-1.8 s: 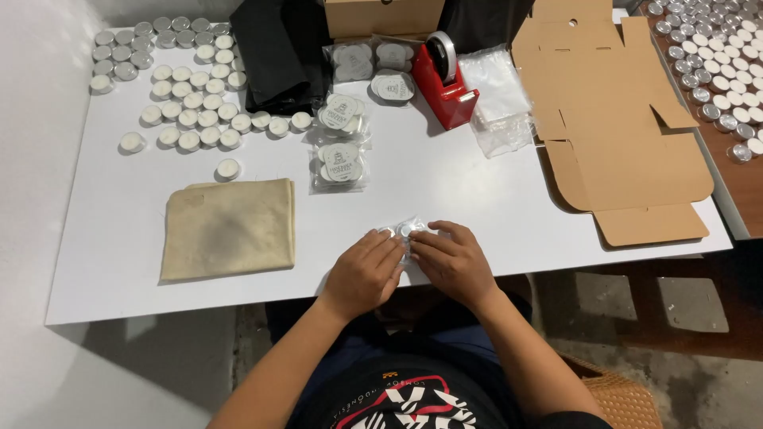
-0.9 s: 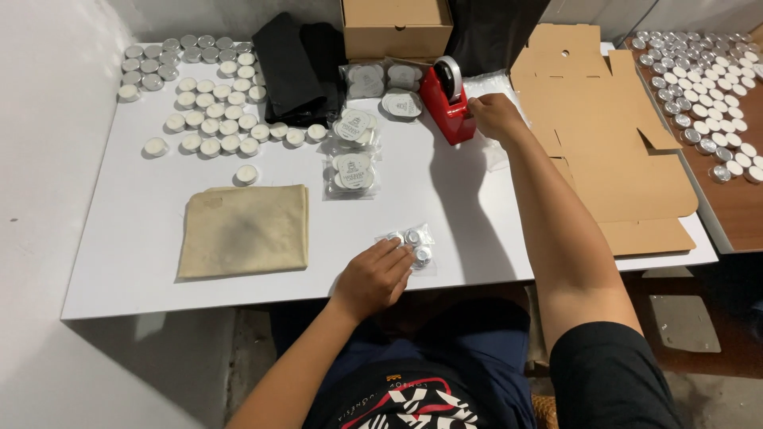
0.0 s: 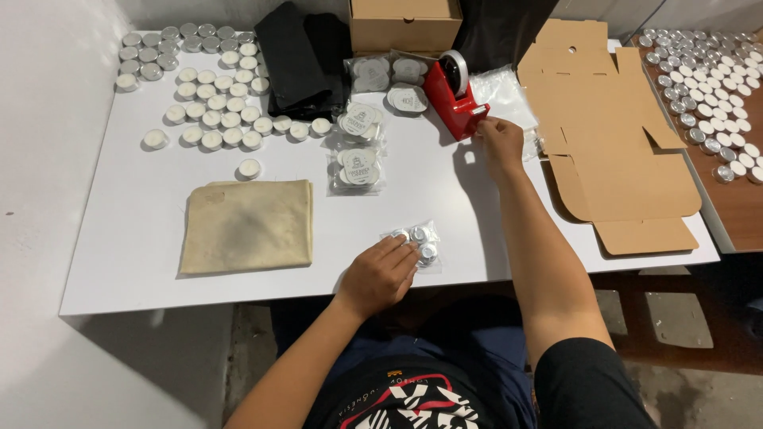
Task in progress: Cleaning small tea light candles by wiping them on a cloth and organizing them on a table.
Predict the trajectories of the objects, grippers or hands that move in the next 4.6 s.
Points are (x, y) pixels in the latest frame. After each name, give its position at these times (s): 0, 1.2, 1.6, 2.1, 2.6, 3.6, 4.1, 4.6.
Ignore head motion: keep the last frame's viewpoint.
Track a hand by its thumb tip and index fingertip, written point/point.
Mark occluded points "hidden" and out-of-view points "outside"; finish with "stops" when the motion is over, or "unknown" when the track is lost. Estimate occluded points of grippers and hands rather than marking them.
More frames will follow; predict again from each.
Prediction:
clear plastic packet of tea lights: (414, 245) (409, 242) (408, 242) (407, 241) (411, 245) (409, 248) (406, 241) (401, 233)
left hand: (418, 266)/(419, 251) (411, 265)/(417, 250) (404, 265)/(415, 252) (413, 265)/(414, 253) (408, 267)/(411, 258) (391, 229)/(415, 234) (378, 220)/(403, 216) (380, 227)/(395, 210)
right hand: (481, 127)/(479, 133) (422, 237)/(428, 230) (420, 238)/(426, 226) (418, 241)/(433, 232) (442, 257)/(449, 227) (421, 258)/(419, 258) (435, 243)/(430, 231) (407, 258)/(424, 228)

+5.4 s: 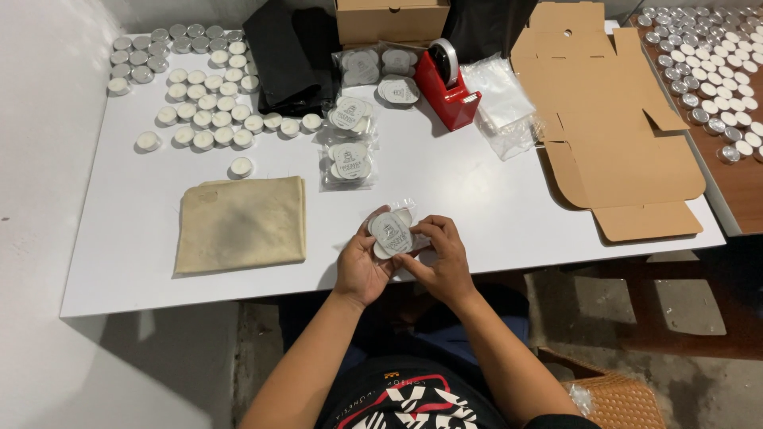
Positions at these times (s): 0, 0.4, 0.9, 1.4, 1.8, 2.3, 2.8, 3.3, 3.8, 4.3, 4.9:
clear plastic packet of tea lights: (391, 231) (395, 230) (397, 232) (396, 236) (394, 235) (396, 237) (404, 242) (404, 244) (400, 239) (391, 232) (405, 208)
left hand: (374, 238)/(385, 206) (378, 234)/(387, 204) (379, 236)/(386, 210) (379, 240)/(387, 214) (375, 238)/(386, 209) (376, 237)/(386, 213) (386, 236)/(398, 223) (386, 238)/(400, 221) (382, 235)/(395, 214) (373, 222)/(391, 207) (358, 215)/(383, 201)
right hand: (395, 255)/(412, 231) (400, 253)/(411, 231) (401, 257)/(419, 230) (396, 260)/(416, 236) (394, 259)/(413, 237) (395, 259)/(418, 231) (394, 272)/(407, 217) (391, 274)/(404, 221) (413, 268)/(410, 213) (416, 241)/(413, 213) (411, 211)/(419, 183)

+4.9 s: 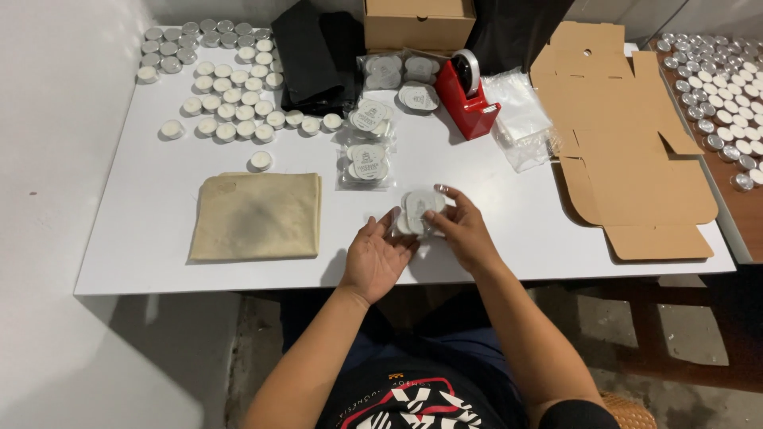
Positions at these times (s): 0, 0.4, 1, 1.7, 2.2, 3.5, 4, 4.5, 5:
clear plastic packet of tea lights: (421, 212) (367, 155) stops
folded beige cloth: (258, 216) (258, 216) (258, 216) (259, 218) (298, 246) (411, 239) (408, 238) stops
left hand: (374, 216)/(400, 204) (386, 221)/(405, 210) (396, 237)/(406, 225) (328, 246)/(305, 216) (354, 285)/(354, 270) (368, 226)/(362, 205) (359, 225)/(356, 206) (362, 226)/(356, 204) (325, 171)/(309, 155)
right hand: (426, 215)/(435, 189) (373, 155)/(380, 135) (433, 204)/(433, 185) (461, 204)/(461, 194) (446, 222)/(446, 207) (456, 231)/(460, 200) (387, 257)/(397, 218) (414, 241)/(437, 205) (390, 246)/(399, 209)

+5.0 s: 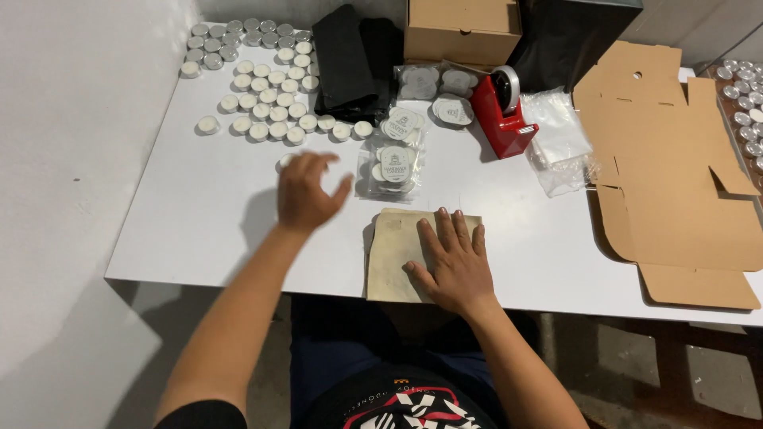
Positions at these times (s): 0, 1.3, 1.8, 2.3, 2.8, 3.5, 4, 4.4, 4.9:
white tea light candle: hidden (317, 194) (342, 216) (348, 215) (348, 212) (412, 245) (425, 242) (425, 247) (448, 222)
bunch of white tea light candles: (274, 114) (281, 182) (297, 227) (306, 219) stops
left hand: (351, 179)/(337, 161) (336, 204)/(311, 166) (343, 244)/(331, 205) (350, 241)/(338, 202) (355, 223)/(345, 204) (417, 261)/(411, 232) (426, 290)/(401, 231) (424, 295)/(399, 229) (425, 297)/(400, 228)
right hand: (408, 262)/(421, 224) (407, 261)/(423, 223) (408, 261)/(422, 222) (407, 261)/(422, 222) (407, 263)/(422, 224) (418, 258)/(431, 218) (423, 254)/(424, 231) (420, 256)/(421, 235) (441, 230)/(447, 214)

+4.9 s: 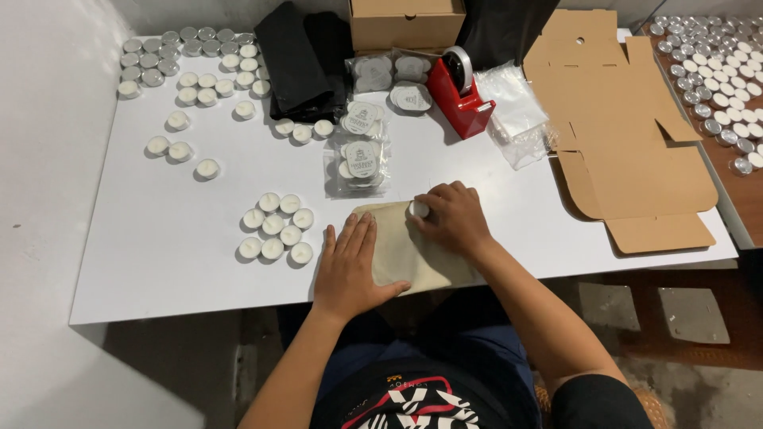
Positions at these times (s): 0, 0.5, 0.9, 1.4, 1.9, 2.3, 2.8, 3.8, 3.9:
white tea light candle: (420, 209) (394, 255) (422, 205) (396, 248) (389, 258) (393, 243) (387, 267) (417, 228) (417, 238)
right hand: (415, 218)/(418, 201) (390, 270)/(389, 247) (417, 214)/(420, 198) (394, 262)/(392, 240) (384, 271)/(383, 249) (389, 257)/(390, 235) (383, 279)/(379, 258) (415, 240)/(417, 221) (413, 251)/(412, 228)

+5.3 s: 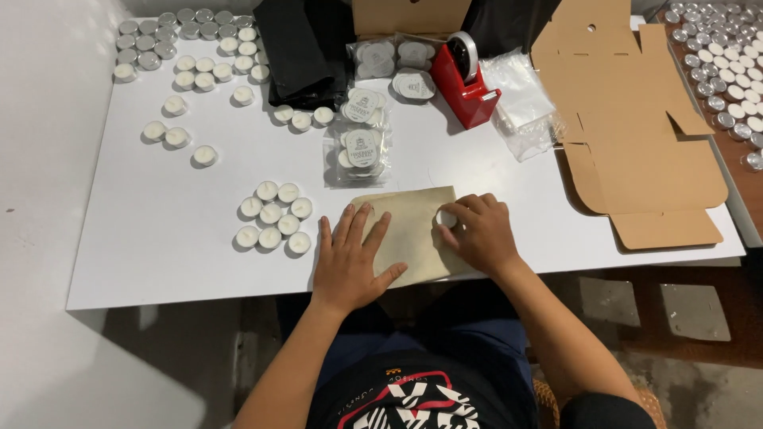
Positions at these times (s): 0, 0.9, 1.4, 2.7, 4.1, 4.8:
white tea light candle: (447, 218) (446, 203) (446, 193) (392, 237) (412, 260) (407, 280)
left hand: (403, 265)/(384, 213) (392, 265)/(382, 216) (392, 265)/(382, 215) (388, 266)/(365, 211) (384, 263)/(367, 221) (386, 261)/(365, 219)
right hand: (442, 229)/(445, 211) (440, 215)/(443, 197) (441, 203)/(444, 187) (389, 250)/(387, 229) (405, 272)/(408, 249) (398, 287)/(403, 269)

